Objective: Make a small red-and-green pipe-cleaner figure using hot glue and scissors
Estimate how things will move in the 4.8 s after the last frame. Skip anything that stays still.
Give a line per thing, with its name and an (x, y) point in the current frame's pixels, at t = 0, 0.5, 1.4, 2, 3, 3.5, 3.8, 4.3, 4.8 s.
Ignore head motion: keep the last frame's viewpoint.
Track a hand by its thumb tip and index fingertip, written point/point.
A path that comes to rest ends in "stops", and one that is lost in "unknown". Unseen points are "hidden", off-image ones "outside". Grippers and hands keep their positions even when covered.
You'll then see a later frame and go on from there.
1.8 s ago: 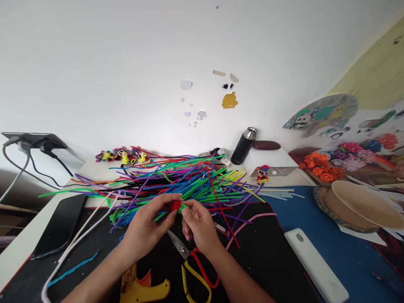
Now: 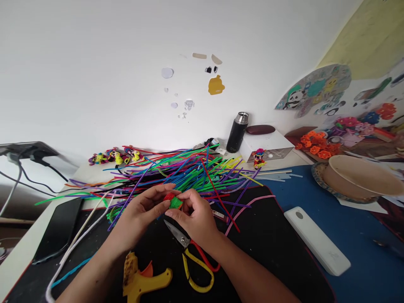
left hand: (172, 199)/(174, 188) (170, 200)/(174, 187) (169, 203)/(175, 188) (172, 202)/(176, 185) (161, 185)/(166, 180) (171, 197)/(178, 194) (169, 196)/(177, 189) stops
right hand: (165, 210)/(177, 204) (166, 209)/(178, 202) (168, 205)/(178, 201) (169, 205)/(180, 200) (172, 203)/(182, 199) (168, 208)/(177, 200) (182, 191)/(179, 198) (173, 197)/(178, 205) (174, 198)/(179, 203)

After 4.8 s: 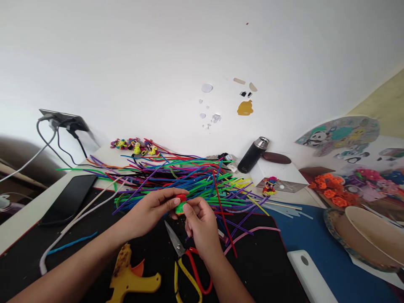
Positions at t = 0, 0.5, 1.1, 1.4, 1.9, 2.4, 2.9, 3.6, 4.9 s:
red-and-green pipe-cleaner figure: (181, 203) (181, 202) (179, 201) (180, 201) (182, 203) (177, 198) (178, 199) (184, 207) (186, 209)
left hand: (184, 200)/(189, 196) (185, 201)/(190, 195) (185, 198)/(188, 196) (184, 198)/(186, 190) (187, 205)/(190, 194) (184, 194)/(184, 187) (185, 193)/(185, 187) (191, 211)/(188, 202) (188, 203)/(189, 204)
right hand: (185, 202)/(186, 208) (183, 202)/(187, 208) (187, 199)/(187, 207) (191, 198)/(189, 203) (188, 200)/(188, 209) (205, 192)/(203, 205) (203, 192)/(203, 212) (188, 200)/(184, 203) (192, 200)/(191, 206)

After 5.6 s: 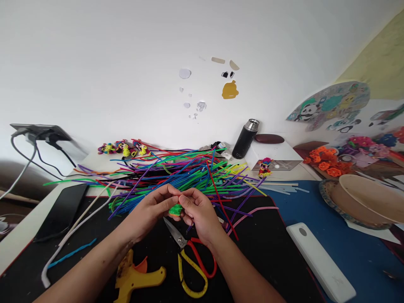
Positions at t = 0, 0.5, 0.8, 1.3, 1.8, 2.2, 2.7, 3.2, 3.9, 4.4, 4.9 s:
left hand: (180, 197)/(180, 198) (180, 198)/(182, 196) (180, 198)/(182, 197) (181, 198)/(181, 199) (183, 209)/(187, 198) (183, 205)/(185, 192) (183, 206)/(185, 191) (184, 206)/(188, 192) (187, 207)/(190, 195) stops
right hand: (179, 195)/(182, 200) (180, 194)/(183, 199) (179, 195)/(182, 199) (179, 195)/(182, 200) (180, 194)/(184, 199) (186, 188)/(183, 197) (183, 192)/(181, 195) (186, 190)/(183, 197) (182, 194)/(181, 197) (186, 190)/(184, 198) (181, 194)/(179, 196)

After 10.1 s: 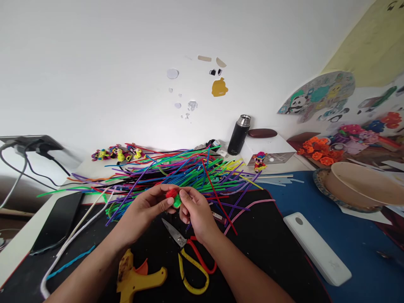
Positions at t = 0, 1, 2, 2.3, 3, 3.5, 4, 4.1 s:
left hand: (176, 198)/(178, 191) (166, 197)/(173, 188) (171, 196)/(175, 189) stops
right hand: (180, 188)/(176, 195) (175, 194)/(179, 210) (173, 194)/(179, 210) (171, 195)/(179, 211) stops

